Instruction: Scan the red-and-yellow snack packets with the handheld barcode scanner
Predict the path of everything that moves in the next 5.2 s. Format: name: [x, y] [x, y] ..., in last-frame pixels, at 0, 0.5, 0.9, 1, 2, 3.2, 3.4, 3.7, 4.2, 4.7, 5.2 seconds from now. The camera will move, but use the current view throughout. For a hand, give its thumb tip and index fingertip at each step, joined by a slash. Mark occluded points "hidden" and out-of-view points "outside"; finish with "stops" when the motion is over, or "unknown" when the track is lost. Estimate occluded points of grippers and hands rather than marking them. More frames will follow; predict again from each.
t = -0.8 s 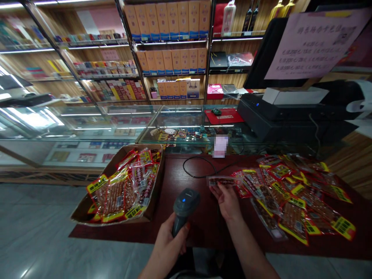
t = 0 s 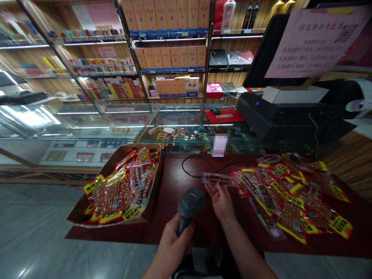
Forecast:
handheld barcode scanner: [189, 207] [166, 212] [173, 206] [175, 205] [184, 208] [168, 216] [172, 209] [180, 204] [184, 207] [186, 206] [190, 202]
long clear snack packet: [219, 179] [153, 163] [139, 165] [139, 165] [139, 165] hidden hidden hidden hidden hidden hidden
long clear snack packet: [252, 186] [252, 186] [252, 181] [253, 180] [217, 179] [115, 197] stops
small red snack packet: [239, 186] [239, 186] [239, 186] [239, 186] [239, 186] [239, 186] [239, 186] [236, 182] [223, 176] [216, 179] [210, 184]
left hand: [197, 223]/[193, 228] [171, 220]/[173, 219] [178, 215]/[180, 215] [181, 214]/[182, 214] [191, 222]/[189, 228] [178, 219]/[177, 227] [178, 218]/[179, 220] [187, 214]/[186, 215] [191, 218]/[191, 217] [194, 218]/[192, 217] [197, 216]/[193, 224]
right hand: [218, 183]/[218, 183] [153, 163]/[152, 167] [233, 175]/[233, 168] [245, 178]/[245, 172] [215, 180]/[216, 177] [139, 182]/[144, 168] [196, 172]/[195, 166] [240, 184]/[239, 179] [228, 178]/[226, 175] [222, 183]/[219, 178] [213, 186]/[219, 173]

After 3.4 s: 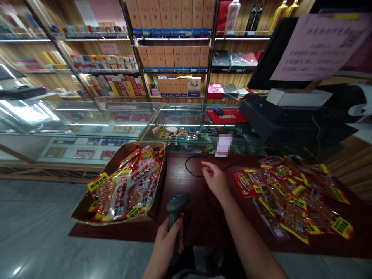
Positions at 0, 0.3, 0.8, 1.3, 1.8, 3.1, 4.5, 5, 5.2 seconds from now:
handheld barcode scanner: [177, 208] [185, 203] [190, 206] [192, 206] [196, 202] [176, 210] [202, 215] [204, 213] [205, 208]
small red snack packet: [242, 185] [240, 182] [228, 176] [221, 179] [215, 184] [126, 162] stops
small red snack packet: hidden hidden [244, 185] [244, 185] [244, 185] [244, 185] [220, 178] stops
left hand: [184, 217]/[184, 219] [193, 213]/[191, 214] [198, 217]/[196, 217] [200, 217]/[197, 217] [205, 215]/[199, 223] [183, 219]/[183, 220] [207, 234]/[206, 234] [207, 229]/[206, 229] [206, 222]/[207, 224]
right hand: [201, 172]/[200, 166] [243, 184]/[242, 180] [232, 178]/[229, 175] [226, 184]/[223, 178] [217, 186]/[222, 173] [189, 173]/[185, 167] [225, 176]/[223, 176] stops

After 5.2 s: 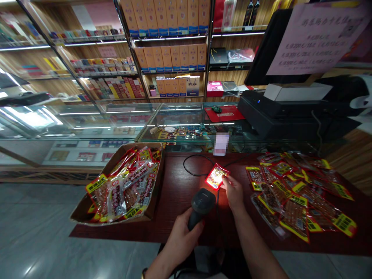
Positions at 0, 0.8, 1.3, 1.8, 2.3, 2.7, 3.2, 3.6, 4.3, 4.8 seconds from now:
handheld barcode scanner: [201, 206] [174, 209] [172, 208] [191, 205] [188, 208] [192, 213] [196, 214] [179, 210] [180, 206] [189, 208]
small red snack packet: [216, 177] [176, 164] [139, 159] [139, 159] [139, 159] [139, 159] [139, 159] [139, 159] hidden hidden
small red-and-yellow snack packet: [255, 178] [255, 178] [255, 178] [252, 175] [222, 178] [219, 187] [215, 186] [195, 173] [136, 161] [136, 161]
clear packet with dark snack: hidden hidden hidden hidden [266, 199] [266, 199] [266, 199] [266, 199] [266, 199] [248, 182]
left hand: [203, 220]/[203, 222] [181, 219]/[182, 218] [177, 217]/[178, 215] [199, 219]/[196, 221] [195, 223]/[192, 225] [197, 231]/[197, 231] [200, 234]/[200, 232] [187, 223]/[186, 224] [187, 217]/[186, 216] [197, 221]/[194, 225]
right hand: [222, 175]/[220, 174] [179, 157]/[178, 157] [209, 173]/[206, 168] [251, 175]/[256, 168] [226, 172]/[222, 165] [219, 178]/[213, 176] [215, 179]/[209, 176] [196, 168]/[190, 164] [232, 184]/[227, 178] [247, 186]/[242, 179]

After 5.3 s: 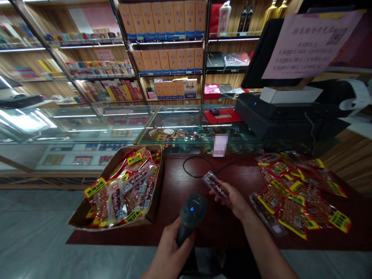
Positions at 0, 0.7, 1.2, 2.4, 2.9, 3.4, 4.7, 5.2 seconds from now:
handheld barcode scanner: [191, 215] [193, 214] [172, 212] [185, 208] [187, 208] [186, 207] [195, 210] [198, 211]
clear packet with dark snack: [217, 186] [215, 190] [164, 165] [137, 178] stops
red-and-yellow snack packet: [272, 197] [272, 197] [272, 197] [272, 197] [269, 191] [270, 181] [214, 187] [213, 187]
left hand: [194, 235]/[196, 232] [196, 233]/[197, 232] [179, 222]/[180, 221] [194, 220]/[191, 224] [196, 221]/[193, 224] [195, 220]/[191, 220] [203, 229]/[199, 232] [206, 230]/[203, 231]
right hand: [220, 181]/[212, 183] [217, 186]/[212, 184] [165, 165]/[162, 162] [262, 196]/[259, 194] [259, 194]/[260, 190] [280, 185]/[282, 183] [220, 192]/[224, 178] [219, 193]/[223, 179]

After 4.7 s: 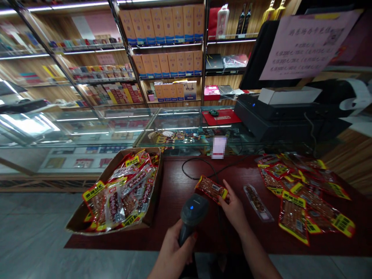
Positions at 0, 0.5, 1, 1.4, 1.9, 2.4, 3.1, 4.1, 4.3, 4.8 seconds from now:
handheld barcode scanner: [192, 214] [195, 215] [164, 218] [169, 213] [188, 210] [198, 227] [194, 222] [158, 218] [158, 222] [187, 208]
red-and-yellow snack packet: [212, 190] [211, 190] [162, 165] [125, 167] stops
clear packet with dark snack: [258, 203] [258, 203] [258, 203] [258, 203] [249, 195] [229, 191] [224, 198] [152, 181] [137, 192] [137, 192]
left hand: [200, 233]/[197, 237] [203, 234]/[200, 236] [171, 227]/[174, 226] [175, 224]/[177, 222] [196, 223]/[193, 226] [198, 250]/[198, 239] [186, 248]/[194, 245] [163, 231]/[166, 226] [166, 232]/[168, 228] [195, 218]/[193, 217]
right hand: [219, 195]/[223, 180] [218, 196]/[222, 181] [167, 170]/[173, 157] [202, 187]/[200, 179] [248, 198]/[248, 192] [228, 190]/[222, 187] [225, 200]/[221, 201] [152, 174]/[149, 173] [162, 174]/[160, 175] [288, 213]/[307, 210]

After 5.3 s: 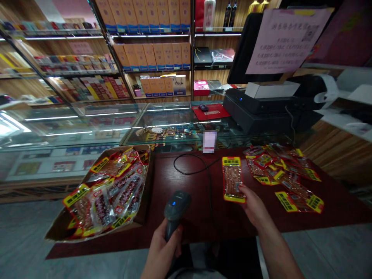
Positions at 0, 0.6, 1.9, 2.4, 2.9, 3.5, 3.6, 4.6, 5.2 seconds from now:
handheld barcode scanner: [176, 211] [183, 210] [171, 209] [160, 220] [176, 206] [185, 204] [185, 204] [178, 208] [180, 208]
red-and-yellow snack packet: [233, 179] [216, 177] [203, 178] [115, 193] stops
red-and-yellow snack packet: hidden hidden hidden hidden hidden [254, 162] [250, 161] hidden [208, 172]
heap of red-and-yellow snack packets: [283, 172] [283, 172] [283, 172] [283, 172] [281, 169] [279, 176] [277, 176] [275, 180] [275, 180]
left hand: [184, 225]/[182, 230] [190, 228]/[188, 232] [177, 218]/[177, 219] [165, 229]/[168, 227] [183, 217]/[183, 215] [192, 216]/[190, 215] [193, 216]/[191, 214] [186, 219]/[186, 218] [188, 221]/[186, 230]
right hand: [238, 187]/[234, 186] [207, 183]/[210, 181] [198, 182]/[199, 181] [126, 186]/[130, 170] [269, 163]/[279, 160] [246, 175]/[249, 167] [243, 179]/[246, 170] unknown

